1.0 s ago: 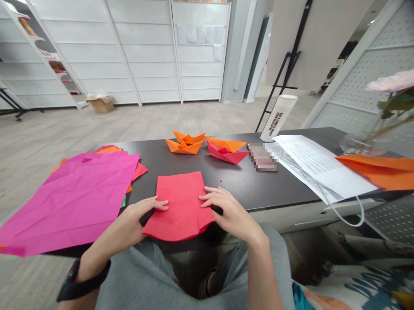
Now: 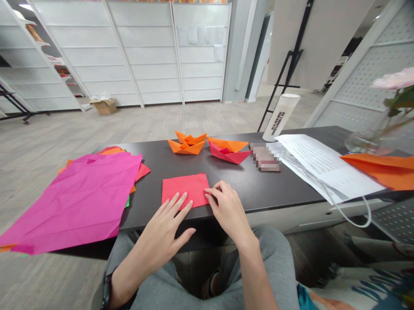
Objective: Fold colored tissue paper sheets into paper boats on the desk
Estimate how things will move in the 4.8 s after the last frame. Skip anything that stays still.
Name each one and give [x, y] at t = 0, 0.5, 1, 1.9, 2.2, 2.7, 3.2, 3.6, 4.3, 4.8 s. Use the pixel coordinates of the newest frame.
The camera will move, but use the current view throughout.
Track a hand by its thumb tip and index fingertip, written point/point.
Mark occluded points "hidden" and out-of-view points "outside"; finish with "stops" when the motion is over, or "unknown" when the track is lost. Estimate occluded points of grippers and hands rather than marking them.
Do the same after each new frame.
left hand: [192, 229]/[194, 202] [184, 226]/[189, 196] [164, 228]/[167, 205] [171, 205]/[172, 198] [175, 213]/[185, 207] [186, 212]/[187, 200] [180, 205]/[184, 195] [182, 207]/[189, 202] [183, 214]/[189, 198] [158, 221]/[171, 213]
right hand: [208, 195]/[203, 192] [186, 222]/[183, 199] [205, 204]/[199, 194] [209, 196]/[202, 194] [218, 195]/[220, 174] [211, 215]/[200, 208] [204, 196]/[201, 193] [203, 188]/[200, 191] [195, 205]/[189, 197] [201, 205]/[194, 198]

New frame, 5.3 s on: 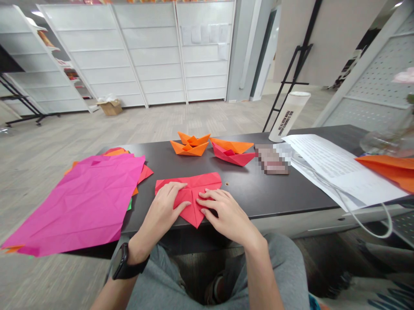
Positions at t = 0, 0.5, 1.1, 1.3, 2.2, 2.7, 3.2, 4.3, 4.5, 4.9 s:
red paper sheet: [191, 196] [193, 194] [193, 193] [194, 193] [193, 196] [191, 201] [185, 211] [194, 198] [194, 203] [193, 197]
left hand: [187, 199]/[188, 187] [191, 210]/[198, 200] [192, 209]/[197, 201] [191, 210]/[197, 200] [183, 211]/[185, 197] [171, 226]/[169, 205] [151, 225]/[154, 213] [173, 220]/[176, 202] [171, 229]/[178, 213] [165, 207]/[168, 204]
right hand: [204, 209]/[194, 204] [206, 196]/[197, 186] [210, 194]/[205, 195] [206, 210]/[201, 199] [212, 213]/[208, 194] [211, 223]/[209, 196] [217, 208]/[209, 212] [218, 213]/[210, 198] [225, 222]/[215, 202] [225, 197]/[215, 196]

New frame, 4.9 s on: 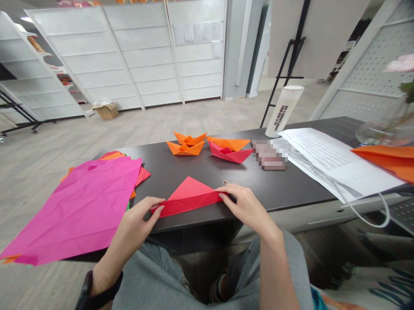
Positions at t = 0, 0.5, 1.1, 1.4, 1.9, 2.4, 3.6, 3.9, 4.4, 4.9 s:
red paper sheet: [190, 197] [190, 195] [193, 189] [198, 193] [195, 191] [193, 186] [196, 192] [194, 194] [194, 200] [192, 205]
left hand: [162, 209]/[165, 205] [170, 207]/[174, 200] [192, 221]/[195, 199] [172, 224]/[175, 200] [180, 198]/[176, 183] [176, 195]/[178, 188] [175, 197]/[176, 197] [177, 199]/[176, 194] [174, 201]/[184, 201] [173, 199]/[182, 198]
right hand: [223, 195]/[213, 195] [219, 190]/[213, 189] [200, 219]/[195, 198] [219, 213]/[216, 191] [214, 209]/[209, 190] [223, 192]/[218, 180] [226, 193]/[224, 193] [225, 194]/[221, 191] [224, 197]/[225, 203] [215, 210]/[210, 202]

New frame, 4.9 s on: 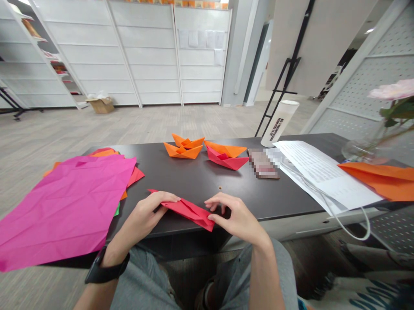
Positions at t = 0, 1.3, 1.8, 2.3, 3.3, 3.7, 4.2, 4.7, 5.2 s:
red paper sheet: [186, 210] [184, 195] [187, 193] [186, 191] [182, 193] [188, 187] [186, 189] [188, 192] [187, 186]
left hand: [167, 203]/[177, 202] [168, 198]/[166, 189] [172, 202]/[170, 189] [171, 200]/[167, 187] [169, 201]/[166, 185] [149, 200]/[148, 198] [149, 196]/[148, 194] [157, 202]/[160, 201] [156, 197]/[157, 198]
right hand: [209, 216]/[205, 207] [213, 204]/[209, 201] [218, 192]/[216, 192] [213, 198]/[211, 189] [213, 197]/[210, 201] [217, 192]/[214, 195] [217, 193]/[214, 195] [219, 191]/[214, 194] [216, 191]/[213, 199]

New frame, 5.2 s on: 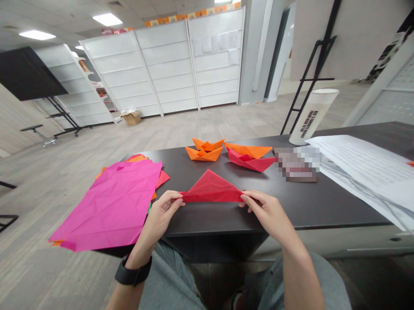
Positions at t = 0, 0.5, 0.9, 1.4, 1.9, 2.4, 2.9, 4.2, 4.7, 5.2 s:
left hand: [182, 199]/[183, 200] [182, 199]/[179, 200] [181, 199]/[176, 198] [181, 201]/[174, 196] [181, 202]/[181, 202] [182, 203]/[180, 196] [183, 205]/[180, 199] [186, 203]/[186, 202] [187, 204]/[186, 203] [185, 198]/[182, 199]
right hand: [242, 195]/[238, 203] [242, 196]/[237, 200] [241, 195]/[241, 187] [241, 195]/[241, 187] [241, 195]/[241, 185] [241, 195]/[237, 189] [239, 198]/[237, 199] [243, 193]/[238, 193] [242, 193]/[235, 196] [240, 192]/[235, 197]

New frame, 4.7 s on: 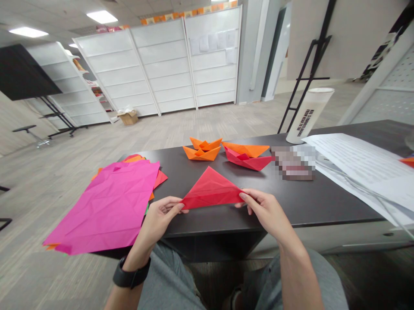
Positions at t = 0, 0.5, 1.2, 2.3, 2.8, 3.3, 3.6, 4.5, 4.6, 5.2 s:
red paper sheet: [211, 190] [209, 188] [211, 188] [204, 184] [198, 194] [189, 188] [190, 190] [213, 208] [215, 210] [209, 211]
left hand: [185, 204]/[184, 203] [183, 197]/[180, 199] [183, 203]/[183, 201] [179, 198]/[176, 196] [177, 210]/[176, 191] [203, 205]/[203, 194] [198, 203]/[200, 191] [191, 207]/[192, 201] [188, 208]/[189, 202] [182, 207]/[187, 206]
right hand: [239, 192]/[233, 195] [238, 191]/[233, 196] [241, 189]/[239, 196] [247, 185]/[246, 184] [213, 209]/[210, 192] [212, 207]/[201, 193] [208, 211]/[199, 194] [227, 204]/[224, 205] [231, 204]/[228, 204] [235, 199]/[221, 194]

